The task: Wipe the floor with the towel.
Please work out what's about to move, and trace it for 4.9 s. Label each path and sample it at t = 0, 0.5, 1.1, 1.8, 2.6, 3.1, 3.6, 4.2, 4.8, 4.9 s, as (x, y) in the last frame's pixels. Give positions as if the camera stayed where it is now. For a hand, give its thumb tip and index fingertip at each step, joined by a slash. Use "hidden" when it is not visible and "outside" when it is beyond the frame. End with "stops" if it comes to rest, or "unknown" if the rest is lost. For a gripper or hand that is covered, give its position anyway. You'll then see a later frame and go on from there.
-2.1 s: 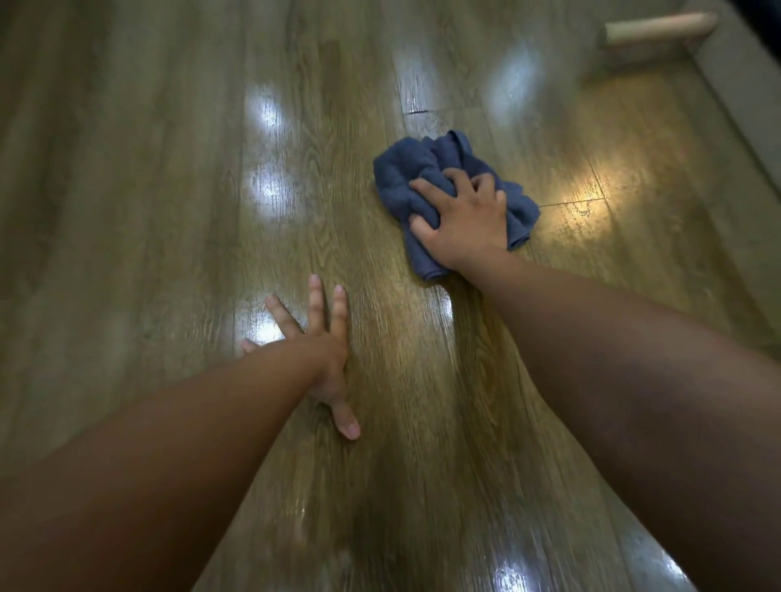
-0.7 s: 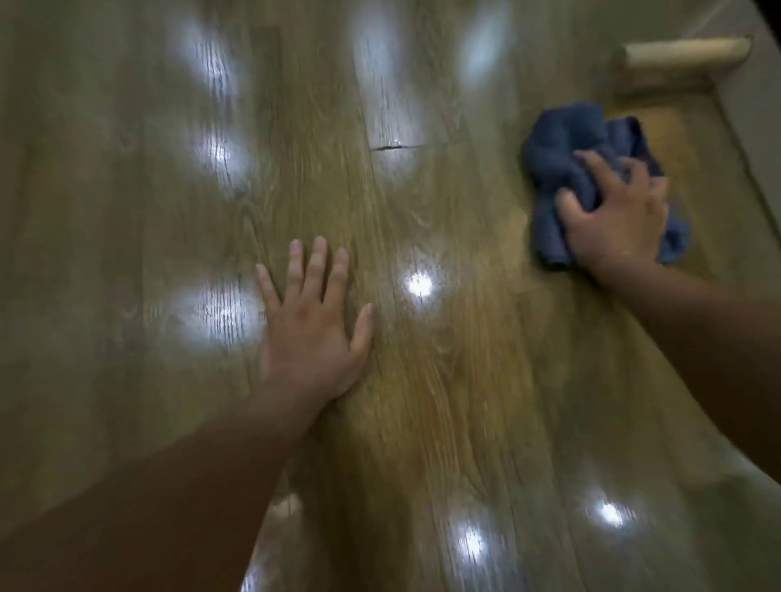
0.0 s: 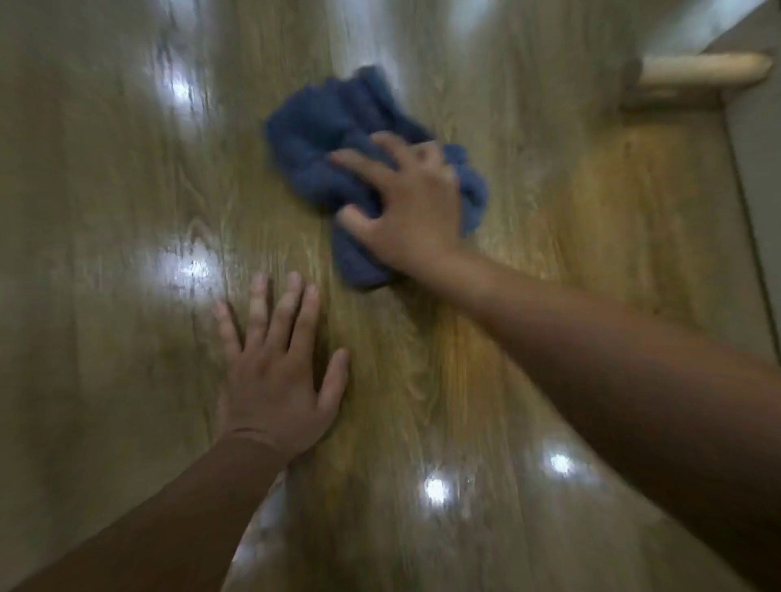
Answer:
blue-gray towel: (366, 171) (494, 222) (645, 282) (743, 367) (779, 514) outside outside outside outside outside
left hand: (341, 347)/(308, 286) (343, 347)/(310, 280) (353, 352)/(303, 283) (338, 348)/(300, 282) (344, 359)/(310, 296) outside outside outside outside outside
right hand: (338, 197)/(333, 145) (464, 240)/(499, 196) (621, 291)/(660, 263) (733, 360)/(734, 351) (742, 524)/(772, 479) outside outside outside outside outside

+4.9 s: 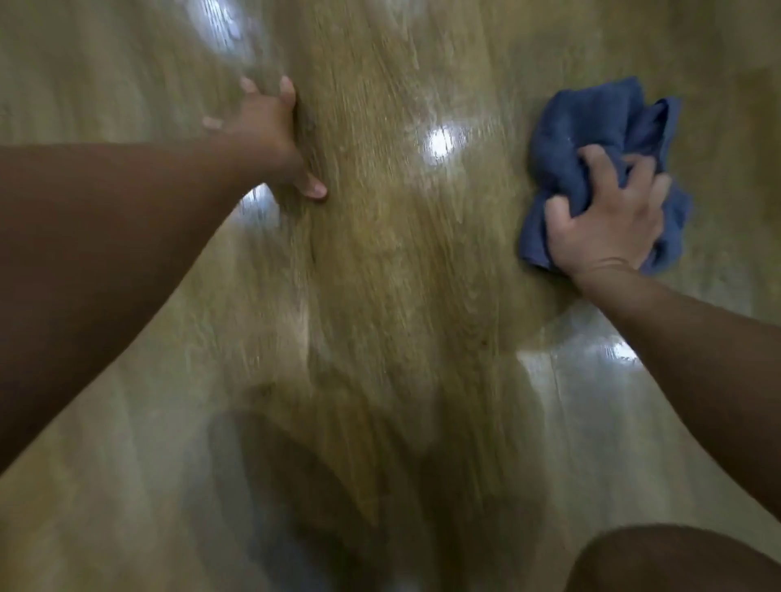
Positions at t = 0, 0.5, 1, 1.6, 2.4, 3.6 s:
blue-gray towel: (607, 171) (508, 256) outside (692, 359) (456, 439) (718, 399)
left hand: (326, 199)/(282, 80) (320, 409)/(298, 300) (315, 412)/(294, 301) (342, 471)/(310, 352) (345, 466)/(304, 355) (342, 474)/(309, 358)
right hand: (563, 196)/(586, 160) (464, 291)/(477, 245) outside (661, 387)/(678, 345) (439, 504)/(419, 463) (667, 393)/(713, 351)

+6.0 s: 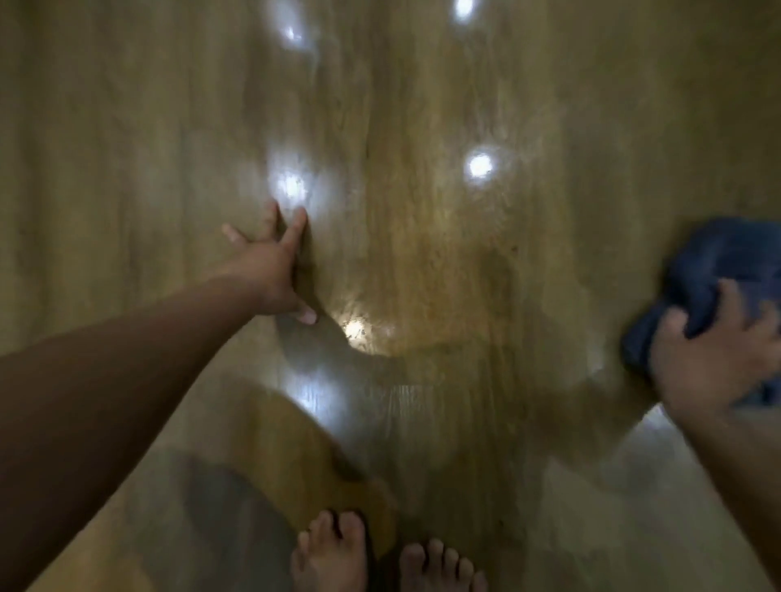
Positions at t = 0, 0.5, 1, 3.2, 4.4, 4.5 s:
blue-gray towel: (722, 303) (521, 323) (647, 208) (707, 110) (762, 85) (767, 83)
left hand: (313, 325)/(301, 207) (314, 321)/(304, 211) (332, 244)/(321, 140) (358, 222)/(334, 96) stops
right hand: (676, 313)/(714, 284) (520, 369)/(504, 327) (598, 224)/(622, 194) (667, 111)/(723, 86) unknown

